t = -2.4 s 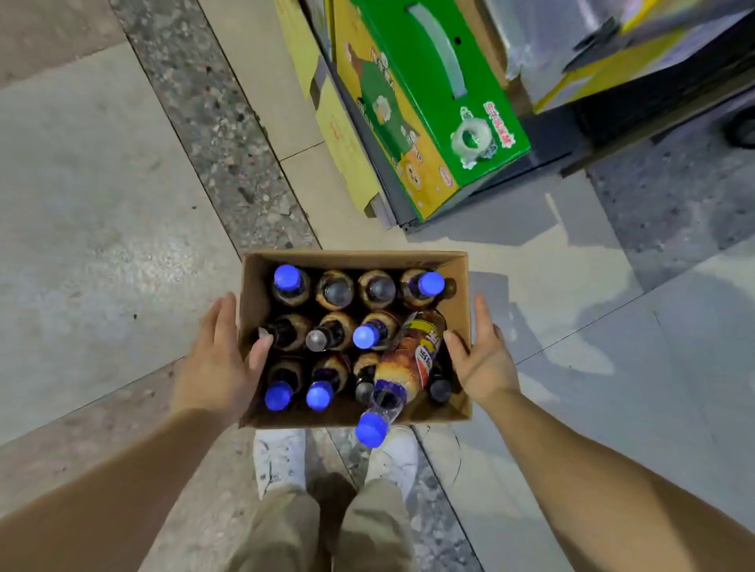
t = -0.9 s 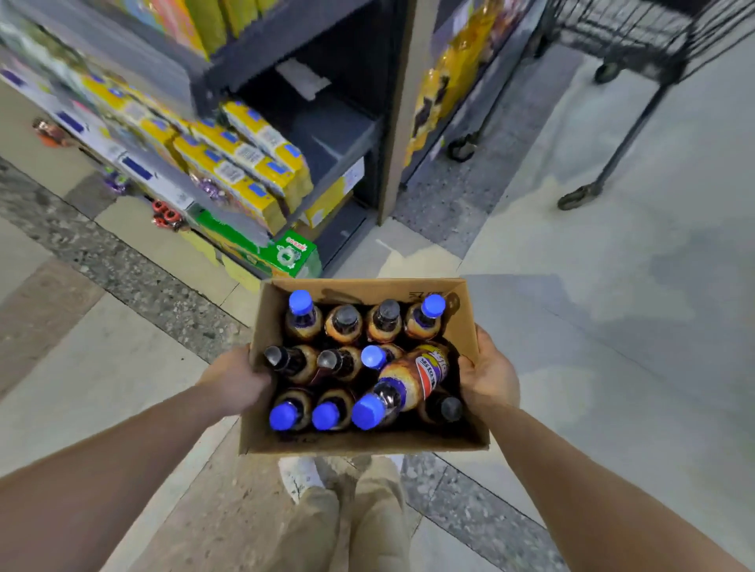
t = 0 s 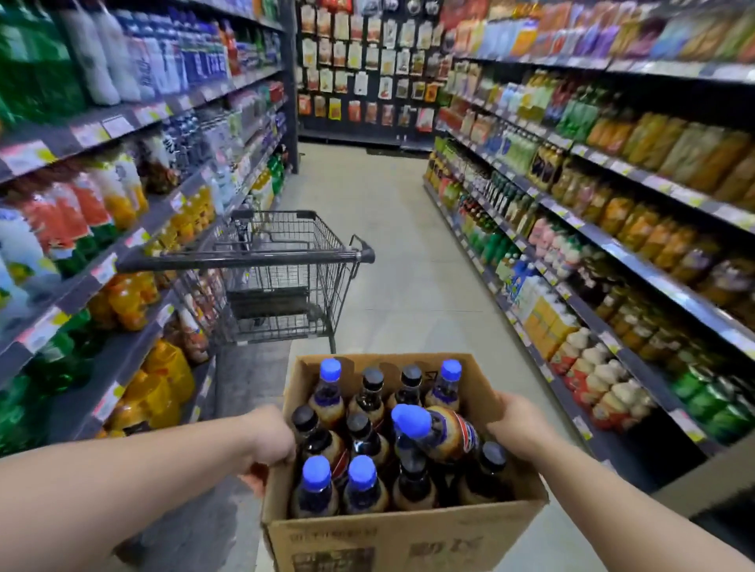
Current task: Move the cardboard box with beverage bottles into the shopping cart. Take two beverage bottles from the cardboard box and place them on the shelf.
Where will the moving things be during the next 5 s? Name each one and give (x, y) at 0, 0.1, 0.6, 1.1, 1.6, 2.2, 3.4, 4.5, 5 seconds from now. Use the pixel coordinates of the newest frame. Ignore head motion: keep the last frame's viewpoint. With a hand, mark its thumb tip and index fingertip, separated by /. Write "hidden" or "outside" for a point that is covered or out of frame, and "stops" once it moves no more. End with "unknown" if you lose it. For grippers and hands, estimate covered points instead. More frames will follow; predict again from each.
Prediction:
open cardboard box of bottles: (395, 466) (422, 418) (485, 243) (401, 164) (323, 165) (272, 218) (265, 247) stops
blue-capped Pepsi bottle: (439, 432) (439, 432) (439, 432) (439, 432) (439, 432) (439, 432) (439, 432) (258, 201) (259, 195)
blue-capped Pepsi bottle: (407, 436) (407, 436) (407, 436) (407, 436) (407, 436) (407, 436) (407, 436) (261, 242) (261, 230)
left hand: (285, 459)/(289, 457) (324, 397)/(326, 399) (424, 236)/(426, 235) (359, 165)/(357, 168) (299, 175)/(295, 178) (273, 238)/(274, 233) (270, 234)/(251, 237) (266, 238)/(255, 248) (265, 225)/(257, 227)
right hand: (486, 423)/(479, 411) (507, 393)/(501, 384) (540, 220)/(537, 217) (430, 139)/(425, 137) (324, 132)/(317, 133) (263, 198)/(254, 200) (276, 223)/(252, 218) (266, 205)/(251, 203) (266, 198)/(255, 196)

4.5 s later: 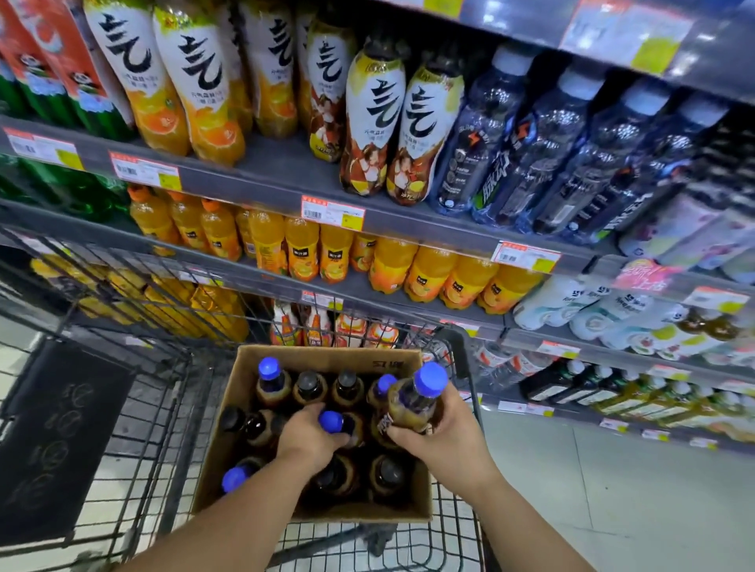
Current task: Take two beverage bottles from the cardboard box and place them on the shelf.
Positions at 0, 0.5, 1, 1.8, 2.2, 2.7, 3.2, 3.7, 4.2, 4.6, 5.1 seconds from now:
blue-capped Pepsi bottle: (410, 407) (426, 407) (559, 416) hidden hidden hidden outside outside outside outside outside
blue-capped Pepsi bottle: (342, 427) (360, 424) (445, 407) hidden hidden outside outside outside outside outside outside
left hand: (349, 438)/(329, 411) (379, 435)/(376, 413) (454, 310)/(468, 294) unknown
right hand: (389, 436)/(410, 387) (406, 433)/(425, 396) (500, 423)/(516, 360) unknown

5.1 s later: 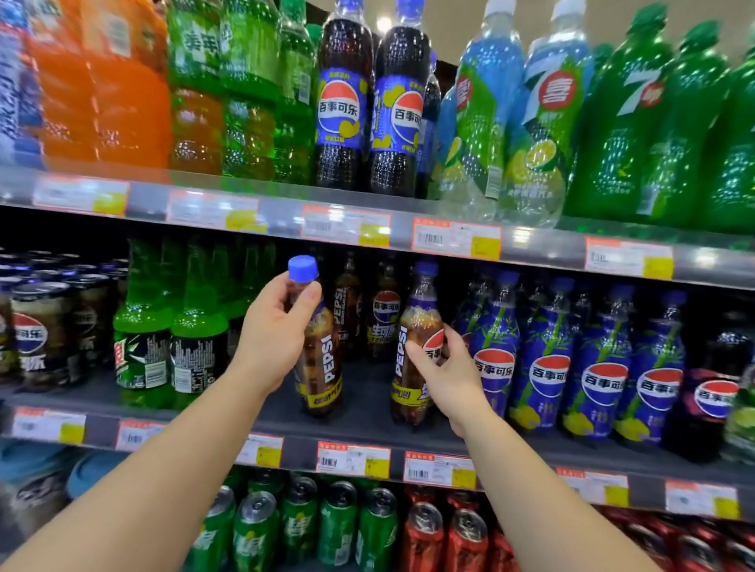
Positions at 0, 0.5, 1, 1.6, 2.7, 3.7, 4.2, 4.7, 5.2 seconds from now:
blue-capped Pepsi bottle: (418, 348) (421, 348) (416, 348) (412, 341) (422, 325) stops
blue-capped Pepsi bottle: (315, 340) (346, 343) (343, 340) (340, 334) (339, 338) (379, 334) (380, 328) (379, 330) (382, 323)
left hand: (313, 284)/(318, 277) (348, 278)/(354, 279) (368, 344)/(343, 274) (353, 408)/(325, 361) (347, 403)/(325, 364) (350, 411)/(364, 374) (347, 407)/(358, 369) (362, 405)/(380, 374) (381, 396)/(395, 363)
right hand: (407, 344)/(433, 322) (400, 405)/(428, 371) (398, 412)/(421, 381) (391, 401)/(428, 368) (405, 375)/(432, 358) (362, 398)/(374, 364) (367, 384)/(390, 362) (392, 391)/(403, 354) (402, 393)/(414, 354)

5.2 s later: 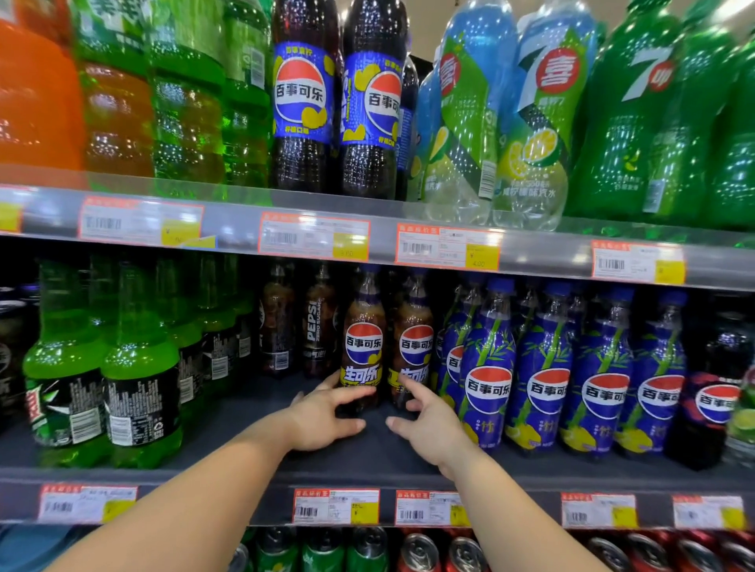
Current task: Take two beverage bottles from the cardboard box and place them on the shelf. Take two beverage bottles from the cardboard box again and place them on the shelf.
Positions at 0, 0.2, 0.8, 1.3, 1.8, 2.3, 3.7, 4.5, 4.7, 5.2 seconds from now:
left hand: (365, 422)/(379, 383) (364, 425)/(379, 385) (371, 425)/(377, 377) (226, 524)/(237, 442) unknown
right hand: (389, 418)/(400, 371) (386, 420)/(399, 372) (385, 427)/(398, 375) (270, 487)/(264, 418) outside unknown

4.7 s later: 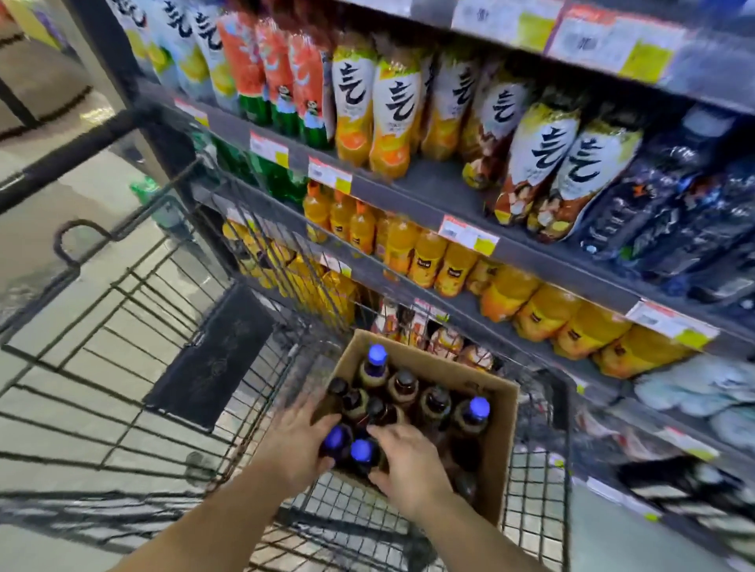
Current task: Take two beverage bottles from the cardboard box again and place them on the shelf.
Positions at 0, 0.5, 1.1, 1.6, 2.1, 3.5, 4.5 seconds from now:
blue-capped Pepsi bottle: (337, 441) (336, 439) (343, 412) outside hidden hidden hidden
blue-capped Pepsi bottle: (365, 455) (365, 454) (386, 440) outside hidden hidden hidden
left hand: (334, 454)/(339, 406) (342, 451)/(343, 419) (367, 418)/(361, 381) outside unknown
right hand: (368, 468)/(368, 420) (351, 491)/(362, 458) (382, 433)/(397, 409) outside unknown

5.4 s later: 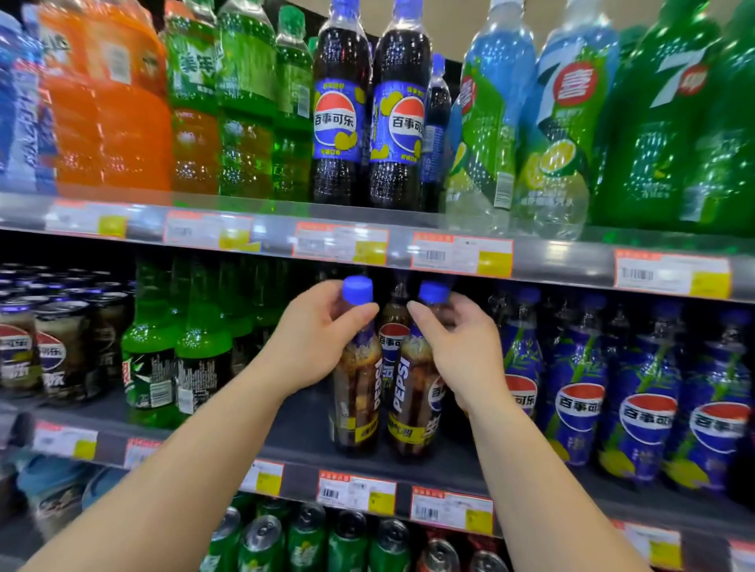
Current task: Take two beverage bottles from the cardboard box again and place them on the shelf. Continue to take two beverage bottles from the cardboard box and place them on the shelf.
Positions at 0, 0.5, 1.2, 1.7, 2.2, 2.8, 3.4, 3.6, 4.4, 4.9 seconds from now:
blue-capped Pepsi bottle: (355, 372) (354, 366) (359, 367) (367, 358) (378, 356) (383, 355) (391, 350) (392, 354) (320, 380) hidden
blue-capped Pepsi bottle: (419, 375) (419, 371) (435, 357) (435, 354) (435, 354) (435, 355) (437, 353) (437, 354) hidden hidden
left hand: (371, 304)/(370, 296) (367, 295)/(365, 288) (364, 293)/(359, 286) (374, 349)/(347, 313) (388, 422)/(370, 385) (387, 417)/(368, 377) (383, 411)/(378, 380) (382, 412)/(374, 378) outside unknown
right hand: (410, 303)/(418, 297) (396, 419)/(424, 396) (404, 408)/(455, 391) (345, 411)/(372, 390) (391, 431)/(398, 401) (405, 431)/(405, 396) (400, 431)/(408, 389) (400, 433)/(408, 390) outside/(6, 474) unknown

